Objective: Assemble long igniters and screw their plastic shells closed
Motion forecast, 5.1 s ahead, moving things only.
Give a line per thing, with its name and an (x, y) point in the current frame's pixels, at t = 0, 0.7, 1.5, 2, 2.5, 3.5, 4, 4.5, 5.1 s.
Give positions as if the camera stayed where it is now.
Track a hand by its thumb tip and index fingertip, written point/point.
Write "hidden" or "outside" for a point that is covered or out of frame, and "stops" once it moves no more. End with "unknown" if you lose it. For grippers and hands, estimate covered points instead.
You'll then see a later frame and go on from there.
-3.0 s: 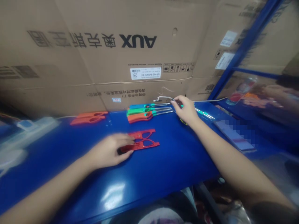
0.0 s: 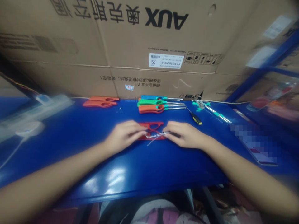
metal igniter nozzle tube with wires: (168, 133) (168, 137) (166, 138) (165, 137) (157, 138) (166, 137) (175, 137) stops
right hand: (166, 136)/(163, 135) (168, 137)/(167, 139) (166, 137)/(167, 140) (165, 136)/(166, 139) (161, 143)/(157, 139) (162, 137)/(160, 138) (164, 139)/(161, 139) (163, 138)/(162, 139) (162, 140)/(160, 141)

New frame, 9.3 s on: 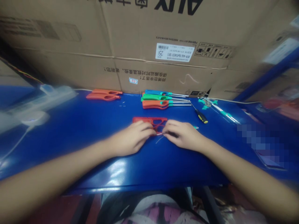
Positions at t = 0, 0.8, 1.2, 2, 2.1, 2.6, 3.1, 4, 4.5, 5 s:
metal igniter nozzle tube with wires: (179, 131) (179, 130) (179, 129) (166, 136) (166, 136) (183, 137) (184, 136) (184, 132) stops
green plastic trigger: hidden hidden hidden hidden hidden hidden hidden (205, 105) (192, 107) (172, 126)
left hand: (149, 137)/(157, 137) (147, 138)/(161, 135) (148, 138)/(161, 135) (148, 139)/(162, 136) (147, 139)/(162, 136) (150, 138)/(160, 135) (151, 138)/(160, 129) (149, 136)/(157, 132) stops
right hand: (166, 134)/(164, 135) (166, 135)/(162, 135) (167, 134)/(164, 134) (167, 134)/(166, 137) (167, 135)/(166, 137) (164, 133)/(164, 136) (165, 131)/(165, 135) (208, 112)/(203, 108) (192, 104)/(192, 106) (176, 124)/(177, 123)

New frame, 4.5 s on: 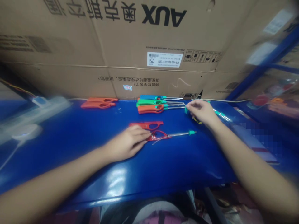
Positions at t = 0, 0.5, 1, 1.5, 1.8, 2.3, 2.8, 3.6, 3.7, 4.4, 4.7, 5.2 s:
metal igniter nozzle tube with wires: (180, 134) (180, 134) (170, 138) (166, 140) (178, 135) (176, 136) (176, 136) (163, 140) (163, 140) (165, 140) stops
red plastic shell half: (151, 136) (151, 136) (150, 140) (149, 141) (148, 141) (146, 142) (146, 142) (150, 141) stops
green plastic trigger: (186, 110) (168, 129) (161, 132) (157, 138) stops
left hand: (145, 142)/(154, 136) (146, 142)/(155, 136) (147, 144)/(155, 138) (147, 145)/(156, 138) (149, 145)/(154, 138) (148, 145)/(153, 139) (148, 145)/(154, 137) (149, 146)/(158, 138) (149, 145)/(158, 138) (149, 145)/(157, 141) stops
right hand: (185, 106)/(186, 108) (171, 127)/(173, 126) (168, 134)/(168, 136) (164, 140)/(164, 142) (163, 139)/(163, 143) (163, 140)/(163, 143) (163, 140)/(162, 144) (164, 140)/(162, 141) (165, 139)/(163, 141) (167, 141)/(164, 143) (168, 142)/(164, 144) (168, 142)/(166, 146)

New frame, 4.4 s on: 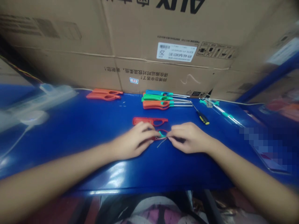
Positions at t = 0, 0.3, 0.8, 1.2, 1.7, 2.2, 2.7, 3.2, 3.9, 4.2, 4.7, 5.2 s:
metal igniter nozzle tube with wires: (170, 138) (170, 138) (171, 138) (186, 135) stops
clear plastic gas tank: hidden hidden hidden hidden hidden (213, 107) (208, 106) (160, 137) (147, 121) (149, 124) (149, 129) (150, 131)
left hand: (152, 141)/(161, 138) (153, 141)/(160, 139) (152, 141)/(161, 140) (152, 140)/(159, 138) (148, 139)/(157, 135) (148, 137)/(157, 134) (149, 138)/(158, 133) (156, 144)/(160, 128) (148, 123)/(148, 125) (149, 126)/(152, 126) (149, 130)/(152, 132) (151, 134)/(155, 131)
right hand: (171, 138)/(168, 140) (172, 140)/(168, 142) (173, 140)/(170, 144) (183, 117)/(180, 120) (206, 111)/(202, 103) (205, 110)/(211, 111) (203, 108)/(204, 108) (159, 136)/(163, 133) (162, 143)/(158, 142) (162, 141)/(159, 141) (164, 129)/(164, 128) (163, 132)/(163, 134)

